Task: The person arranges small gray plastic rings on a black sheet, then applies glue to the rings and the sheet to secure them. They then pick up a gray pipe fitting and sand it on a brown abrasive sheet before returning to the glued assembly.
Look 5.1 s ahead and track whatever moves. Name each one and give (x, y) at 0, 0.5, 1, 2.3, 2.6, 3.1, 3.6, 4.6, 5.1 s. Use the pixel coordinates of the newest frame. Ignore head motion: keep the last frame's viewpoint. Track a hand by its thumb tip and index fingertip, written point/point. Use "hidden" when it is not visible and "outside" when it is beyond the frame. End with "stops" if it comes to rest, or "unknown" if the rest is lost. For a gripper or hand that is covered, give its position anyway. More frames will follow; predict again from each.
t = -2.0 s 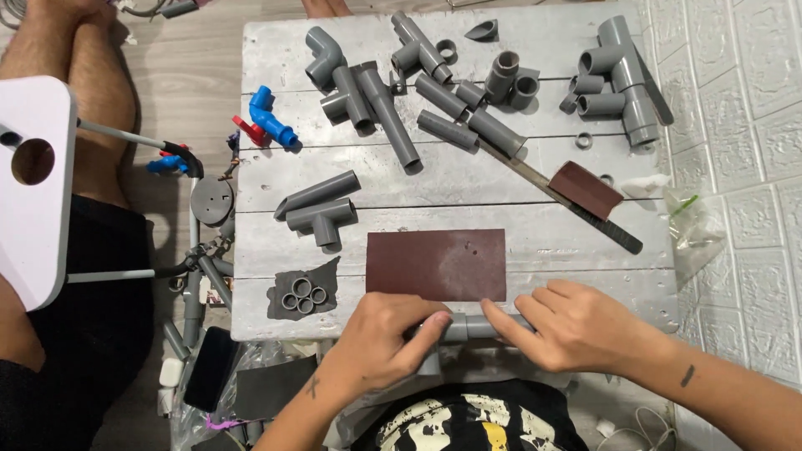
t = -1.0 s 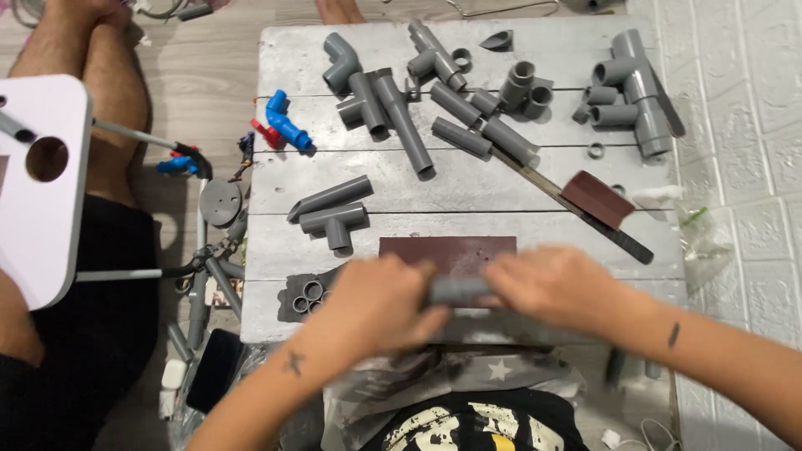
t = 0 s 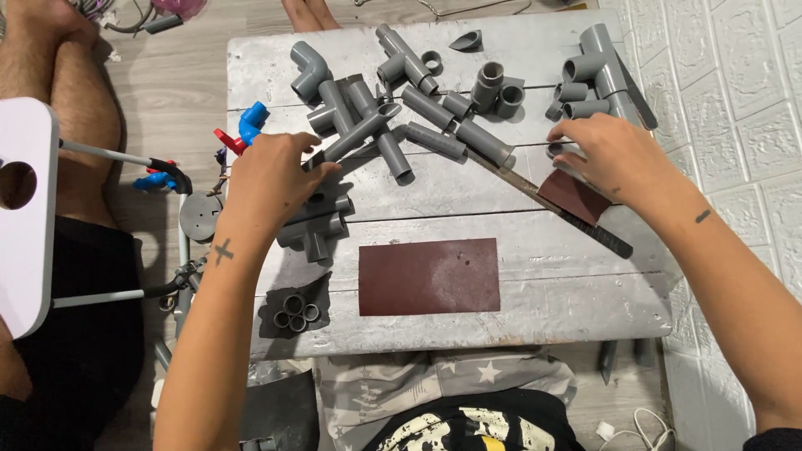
small gray plastic ring: (555, 150) (521, 229) (467, 291) hidden hidden hidden hidden hidden hidden
left hand: (336, 170)/(313, 145) (370, 278)/(392, 237) (445, 312)/(429, 267) (443, 305)/(431, 265) (442, 304)/(430, 263) stops
right hand: (562, 158)/(558, 137) (527, 230)/(517, 215) (483, 307)/(476, 296) (492, 294)/(483, 286) (474, 279)/(462, 272) (482, 294)/(470, 285) (456, 291)/(444, 286) (467, 274)/(456, 265) (480, 285)/(467, 276)

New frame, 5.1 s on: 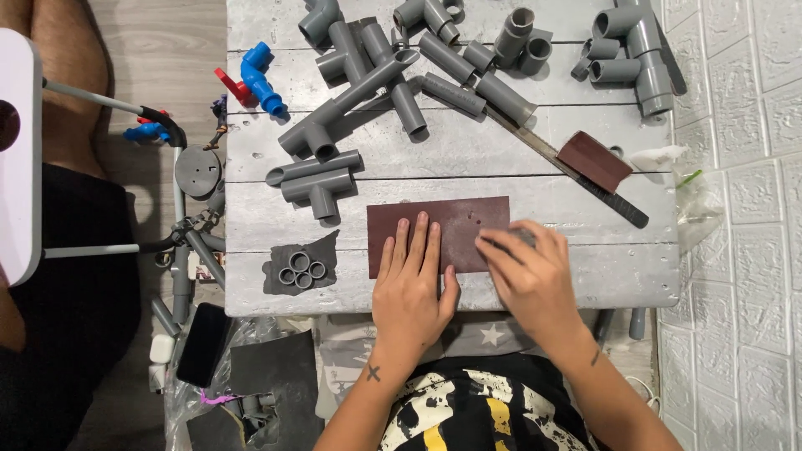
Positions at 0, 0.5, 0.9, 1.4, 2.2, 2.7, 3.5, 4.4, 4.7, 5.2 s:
right hand: (484, 252)/(472, 242) (469, 246)/(459, 225) (467, 243)/(459, 235) (464, 245)/(458, 240) (466, 248)/(467, 225) (471, 244)/(467, 235) (473, 242)/(469, 231) (478, 246)/(470, 243) (479, 242)/(469, 238) (483, 249)/(471, 239)

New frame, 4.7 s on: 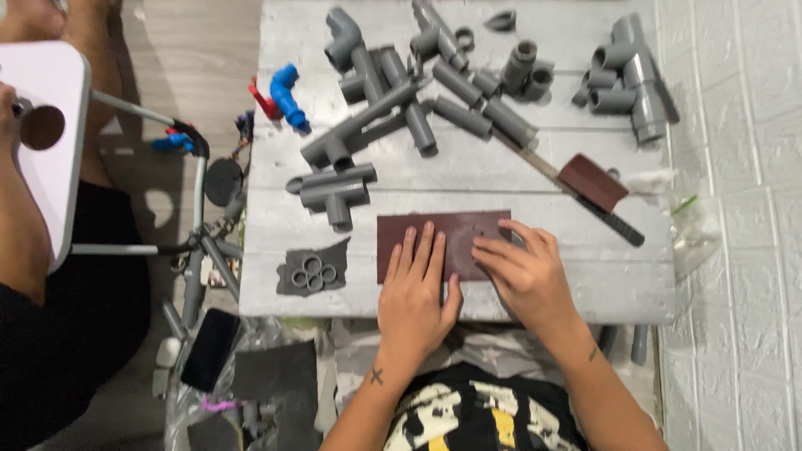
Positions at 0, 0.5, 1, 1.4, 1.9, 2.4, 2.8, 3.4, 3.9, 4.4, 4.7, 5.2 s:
cluster of four glued gray rings: (313, 274) (313, 274) (313, 274) (313, 274) (313, 274) (319, 276) (343, 274) (387, 270) (435, 266) (456, 274) (459, 287) (464, 312)
torn black sheet with yellow backing: (316, 268) (316, 268) (316, 268) (316, 268) (316, 268) (324, 270) (338, 302) (391, 300) (443, 256) (461, 262) (465, 277) (466, 301)
left hand: (453, 275)/(441, 236) (453, 278)/(437, 237) (451, 278)/(436, 237) (451, 275)/(440, 235) (451, 275)/(439, 236) (349, 282)/(319, 248) (336, 317)/(330, 275) (358, 307)/(372, 278) (457, 293)/(416, 262) (466, 297)/(448, 278) (471, 314)/(446, 280) (446, 314)/(449, 294)
right hand: (482, 256)/(473, 252) (485, 264)/(475, 253) (484, 267)/(475, 258) (487, 255)/(477, 257) (492, 257)/(485, 261) (497, 267)/(493, 263) (501, 268)/(494, 263) (495, 263)/(491, 259) (529, 180)/(530, 178) (482, 285)/(476, 273) (486, 296)/(478, 286) (478, 311)/(471, 297)

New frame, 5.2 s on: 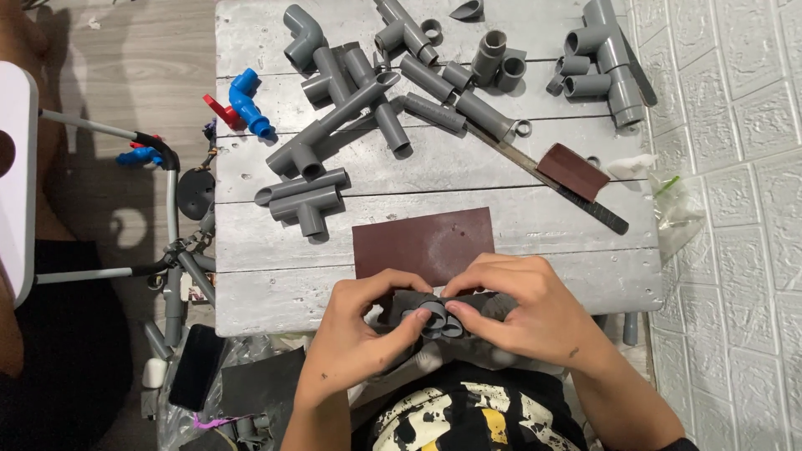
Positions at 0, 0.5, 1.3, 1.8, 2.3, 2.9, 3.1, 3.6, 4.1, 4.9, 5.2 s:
cluster of four glued gray rings: (440, 318) (433, 322) (432, 323) (424, 316) (422, 312) (426, 312) (425, 309) (423, 313) (419, 304) (414, 293) (413, 291)
torn black sheet with yellow backing: (441, 307) (440, 313) (440, 310) (434, 303) (429, 297) (427, 297) (428, 294) (426, 297) (421, 291) (417, 280) (419, 277)
left hand: (423, 320)/(425, 299) (427, 311)/(429, 312) (426, 303)/(427, 307) (411, 292)/(425, 303) (408, 286)/(423, 294) (415, 300)/(429, 302) (418, 305)/(428, 302) (418, 304)/(423, 304) (409, 291)/(421, 292) (403, 280)/(415, 283) (400, 280)/(412, 274)
right hand: (457, 313)/(447, 300) (449, 318)/(445, 308) (451, 319)/(445, 303) (441, 294)/(435, 298) (444, 289)/(435, 290) (445, 292)/(435, 294) (448, 301)/(438, 292) (449, 310)/(445, 301) (446, 290)/(438, 293) (449, 288)/(439, 280) (448, 280)/(445, 273)

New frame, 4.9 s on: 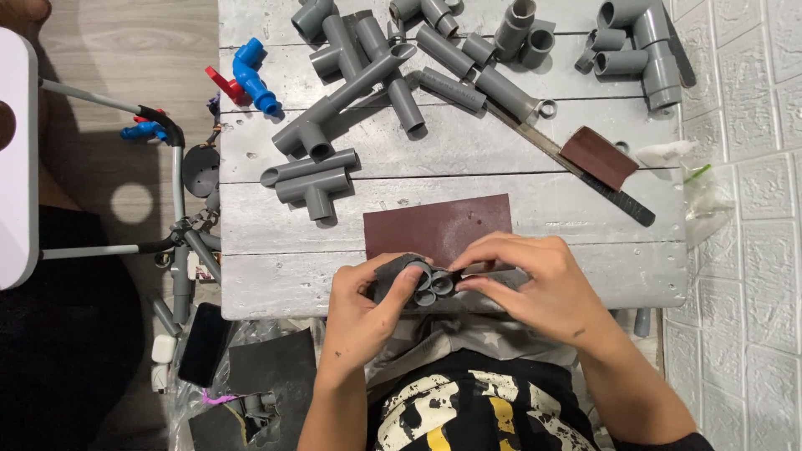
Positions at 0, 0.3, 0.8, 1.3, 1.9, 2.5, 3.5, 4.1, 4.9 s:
cluster of four glued gray rings: (429, 283) (428, 281) (428, 277) (420, 273) (424, 290) (427, 308) (425, 327) (423, 319) (418, 312)
torn black sheet with yellow backing: (432, 269) (434, 266) (431, 263) (444, 272) (435, 271) (434, 299) (451, 357) (442, 349) (458, 380)
left hand: (418, 269)/(430, 272) (414, 268)/(426, 262) (412, 262)/(426, 258) (403, 258)/(416, 246) (399, 275)/(402, 262) (431, 304)/(437, 289) (443, 330)/(447, 308) (441, 321)/(444, 300) (425, 297)/(427, 288)
right hand: (465, 279)/(456, 271) (465, 271)/(463, 264) (460, 273)/(453, 257) (460, 267)/(451, 246) (455, 280)/(447, 251) (453, 300)/(445, 289) (468, 331)/(469, 324) (464, 325)/(461, 311) (464, 353)/(468, 351)

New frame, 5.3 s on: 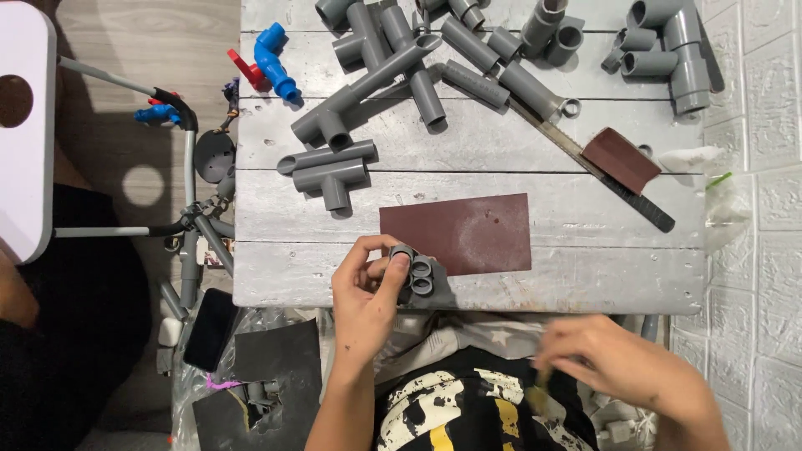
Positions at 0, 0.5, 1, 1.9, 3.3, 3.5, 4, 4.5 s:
cluster of four glued gray rings: (412, 271) (447, 277) (461, 289) (415, 277) (424, 291) (427, 290) (423, 292) (422, 295)
torn black sheet with yellow backing: (541, 396) (574, 338) hidden hidden hidden hidden hidden hidden
left hand: (406, 261)/(402, 250) (452, 283)/(449, 262) (468, 294)/(466, 274) (427, 272)/(423, 256) (431, 293)/(419, 278) (435, 297)/(426, 272) (436, 294)/(435, 280) (436, 293)/(433, 282)
right hand: (553, 367)/(539, 369) (602, 363)/(601, 358) (497, 308)/(495, 284) (446, 271)/(440, 269) (455, 309)/(463, 287) (464, 305)/(470, 276) (456, 301)/(460, 271) (454, 300)/(458, 278)

